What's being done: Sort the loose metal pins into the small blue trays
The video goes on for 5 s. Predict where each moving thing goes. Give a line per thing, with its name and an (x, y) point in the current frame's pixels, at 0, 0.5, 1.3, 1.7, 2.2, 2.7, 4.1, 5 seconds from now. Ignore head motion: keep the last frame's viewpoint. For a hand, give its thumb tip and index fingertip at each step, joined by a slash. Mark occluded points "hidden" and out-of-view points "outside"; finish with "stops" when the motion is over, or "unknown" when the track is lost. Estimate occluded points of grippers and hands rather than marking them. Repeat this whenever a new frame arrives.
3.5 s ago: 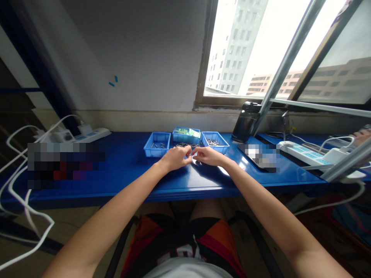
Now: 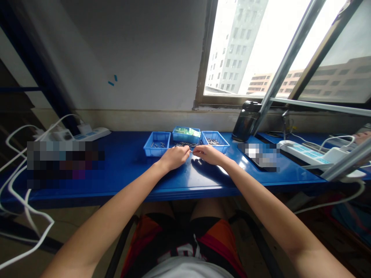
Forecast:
right hand: (194, 154)/(193, 156) (193, 155)/(194, 156) (195, 151)/(194, 150) (194, 152)/(193, 153) (199, 142)/(200, 132) (193, 153)/(189, 148) (193, 155)/(188, 155) (191, 154)/(190, 155)

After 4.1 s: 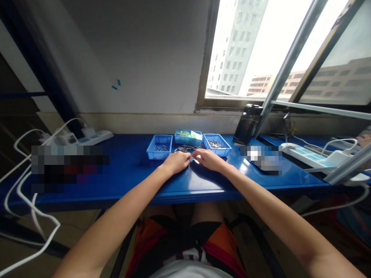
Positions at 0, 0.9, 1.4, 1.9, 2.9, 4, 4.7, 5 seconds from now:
left hand: (190, 160)/(189, 160) (193, 157)/(195, 156) (191, 159)/(192, 158) (192, 158)/(191, 158) (194, 159)/(195, 156) (192, 158)/(193, 157) (194, 159)/(196, 156) (193, 157)/(192, 156)

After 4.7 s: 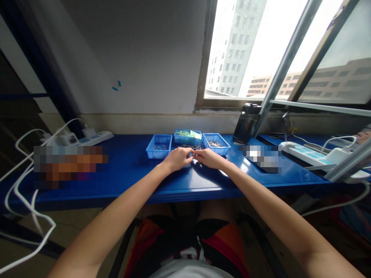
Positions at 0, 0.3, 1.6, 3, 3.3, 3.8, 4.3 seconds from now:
right hand: (194, 157)/(194, 160) (194, 156)/(194, 158) (194, 154)/(192, 153) (195, 156)/(193, 156) stops

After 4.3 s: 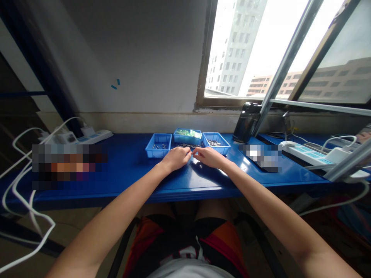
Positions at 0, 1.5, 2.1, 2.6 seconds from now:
left hand: (192, 153)/(190, 156) (191, 154)/(190, 153) (192, 154)/(192, 152) (168, 139)/(166, 138)

